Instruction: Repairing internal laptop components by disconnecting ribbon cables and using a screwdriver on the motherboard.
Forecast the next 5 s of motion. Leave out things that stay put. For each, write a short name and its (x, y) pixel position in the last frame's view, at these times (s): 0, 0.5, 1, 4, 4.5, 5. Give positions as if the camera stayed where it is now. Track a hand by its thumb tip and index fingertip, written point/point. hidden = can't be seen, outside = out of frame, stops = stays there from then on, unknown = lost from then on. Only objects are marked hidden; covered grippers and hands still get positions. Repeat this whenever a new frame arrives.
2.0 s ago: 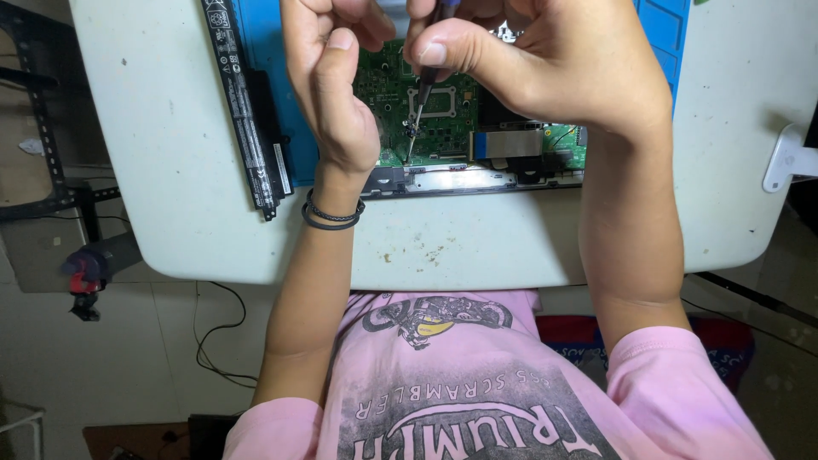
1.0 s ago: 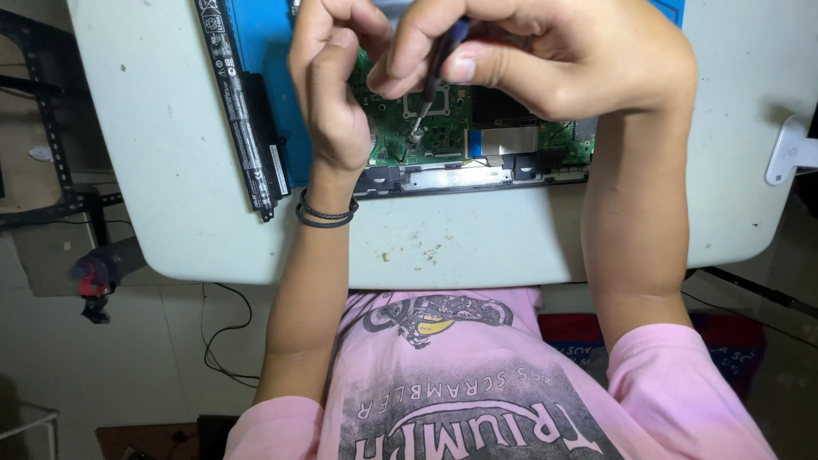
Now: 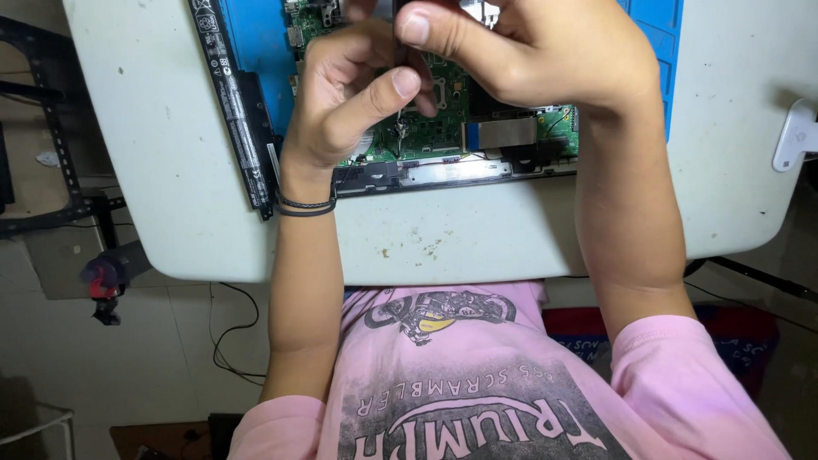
blue and black precision screwdriver: (400, 57) (401, 65) (401, 78) (390, 83) (386, 80) (394, 87)
left hand: (413, 78)/(426, 72) (406, 85)/(421, 76) (399, 99)/(422, 86) (400, 102)/(363, 91) (393, 93)/(384, 83) (403, 104)/(399, 43)

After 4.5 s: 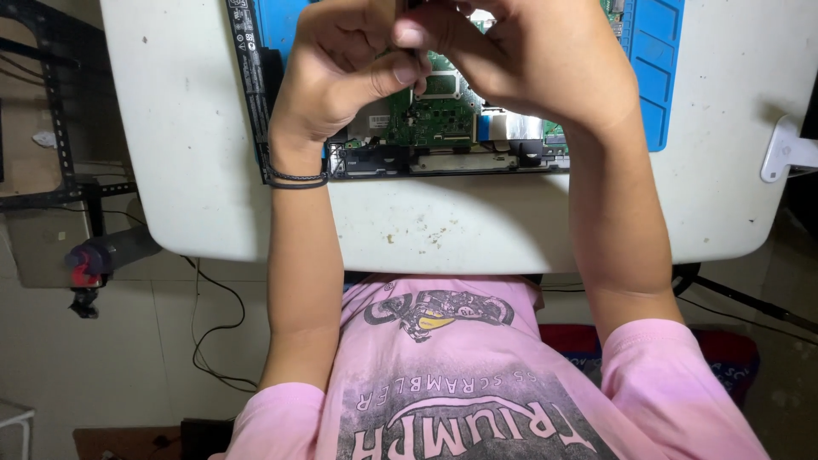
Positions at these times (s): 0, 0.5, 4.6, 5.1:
left hand: (418, 67)/(410, 58) (425, 82)/(428, 20) (425, 66)/(433, 47) (411, 70)/(436, 51)

